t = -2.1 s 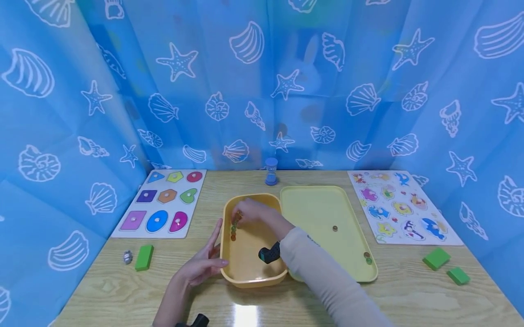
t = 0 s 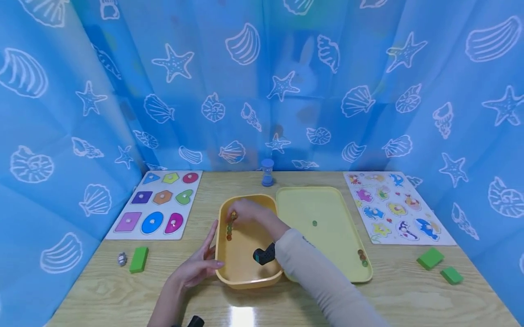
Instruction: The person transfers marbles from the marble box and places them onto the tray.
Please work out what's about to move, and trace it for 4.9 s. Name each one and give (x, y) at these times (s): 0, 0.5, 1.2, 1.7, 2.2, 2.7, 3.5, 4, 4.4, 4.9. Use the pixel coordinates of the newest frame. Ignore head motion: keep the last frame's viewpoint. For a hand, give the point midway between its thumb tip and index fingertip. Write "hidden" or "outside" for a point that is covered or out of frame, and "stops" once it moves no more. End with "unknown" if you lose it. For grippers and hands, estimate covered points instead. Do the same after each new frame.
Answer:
green glass marble: (229, 222) (246, 205) (313, 209) (313, 224) (313, 224) (313, 224) hidden hidden hidden hidden
green glass marble: (229, 229) (229, 229) (229, 229) (229, 229) (230, 225) (271, 196) (309, 223) stops
green glass marble: (229, 233) (229, 233) (229, 233) (229, 233) (229, 233) (229, 233) (229, 233) (229, 233) (229, 226) (280, 200)
right hand: (236, 222) (251, 204) (311, 202) (244, 207) (235, 226) (275, 197) (292, 195) (239, 211) (236, 223) (283, 200)

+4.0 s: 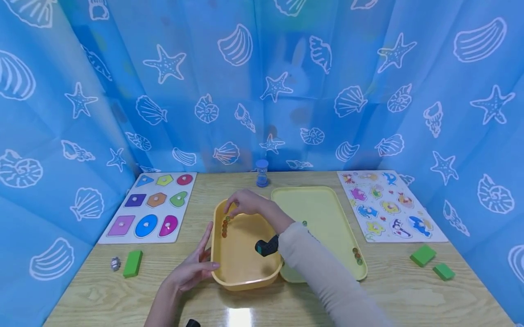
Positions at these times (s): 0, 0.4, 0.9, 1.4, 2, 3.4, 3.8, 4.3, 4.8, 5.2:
green glass marble: (224, 230) (224, 228) (275, 201) (304, 221) (304, 221) hidden hidden hidden hidden hidden
green glass marble: (225, 223) (225, 223) (225, 223) (225, 223) (223, 228) (310, 212) (321, 220) (321, 220) hidden hidden
red glass marble: (226, 219) (226, 219) (226, 219) (226, 219) (226, 219) (226, 219) (226, 219) (216, 221) (251, 192) (303, 213)
right hand: (234, 212) (231, 224) (278, 200) (296, 203) (229, 223) (309, 207) (244, 204) (228, 218) (259, 192) (304, 208)

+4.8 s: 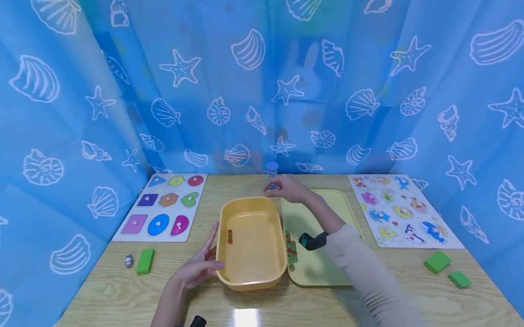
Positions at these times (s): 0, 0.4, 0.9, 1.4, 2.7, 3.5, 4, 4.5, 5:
red glass marble: (265, 193) (315, 215) hidden hidden hidden hidden hidden hidden hidden
red glass marble: (230, 236) (230, 236) (230, 236) (234, 218) (311, 217) hidden hidden hidden hidden
amber glass marble: (230, 232) (230, 232) (230, 232) (230, 232) (230, 232) (229, 223) (299, 206) (312, 219) (312, 219)
right hand: (269, 194) (313, 211) (260, 201) (241, 218) (284, 200) (235, 221) (300, 204) (286, 203) (237, 217)

